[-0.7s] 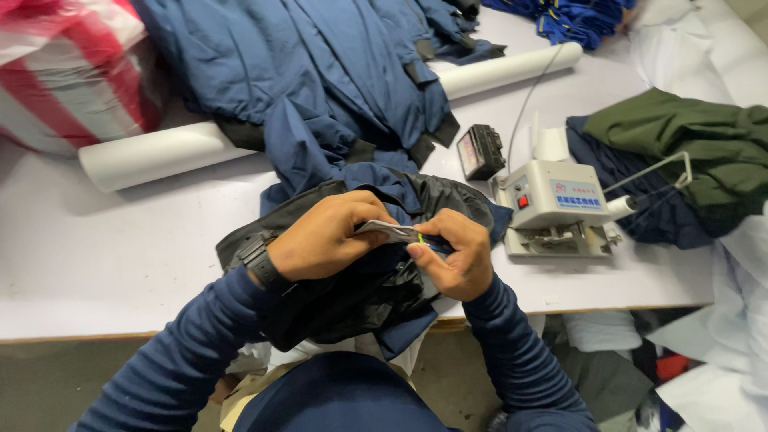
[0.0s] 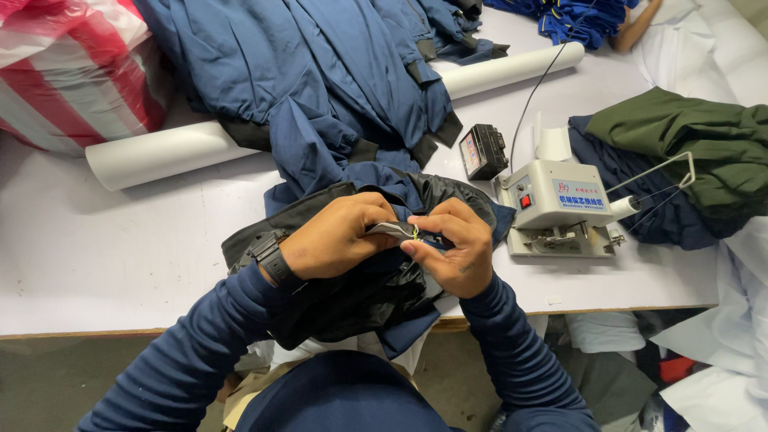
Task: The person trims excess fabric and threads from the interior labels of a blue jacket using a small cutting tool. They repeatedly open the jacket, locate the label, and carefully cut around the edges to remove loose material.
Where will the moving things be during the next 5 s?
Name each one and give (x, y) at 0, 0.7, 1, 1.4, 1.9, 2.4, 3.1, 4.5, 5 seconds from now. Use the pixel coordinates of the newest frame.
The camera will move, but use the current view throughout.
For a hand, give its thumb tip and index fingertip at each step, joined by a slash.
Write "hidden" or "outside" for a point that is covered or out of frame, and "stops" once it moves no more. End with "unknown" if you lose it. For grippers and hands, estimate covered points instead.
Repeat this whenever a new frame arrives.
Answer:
left hand: (394, 243)/(398, 233) (402, 244)/(405, 234) (404, 246)/(408, 235) (404, 247)/(407, 236) (404, 250)/(408, 238) (402, 251)/(404, 205) (376, 244)/(375, 228) (389, 255)/(397, 245) (392, 258)/(397, 246)
right hand: (405, 244)/(415, 219) (407, 247)/(416, 226) (409, 248)/(419, 227) (408, 247)/(421, 230) (408, 246)/(422, 231) (414, 252)/(422, 227) (426, 246)/(428, 214) (414, 256)/(422, 242) (416, 255)/(425, 241)

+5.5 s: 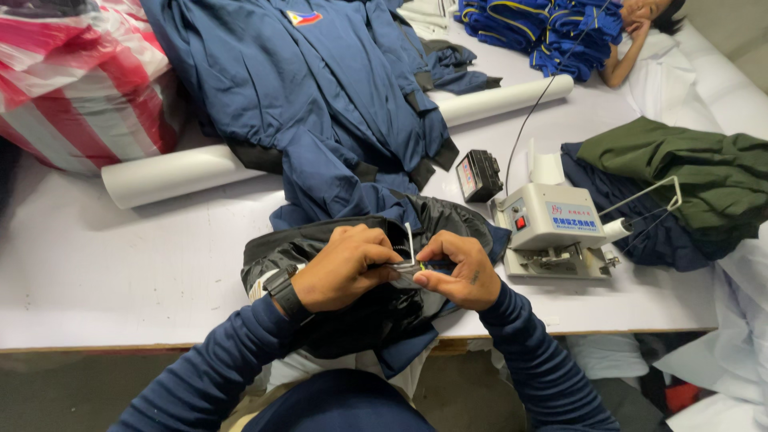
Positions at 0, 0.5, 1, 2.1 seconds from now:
blue jacket with black lining: (370, 286) (367, 285) (367, 286) (356, 274)
left hand: (393, 278)/(399, 268) (395, 282)/(402, 273) (397, 283)/(403, 273) (327, 359)/(316, 319)
right hand: (416, 278)/(424, 260) (420, 282)/(428, 265) (420, 282)/(432, 266) (409, 270)/(405, 256)

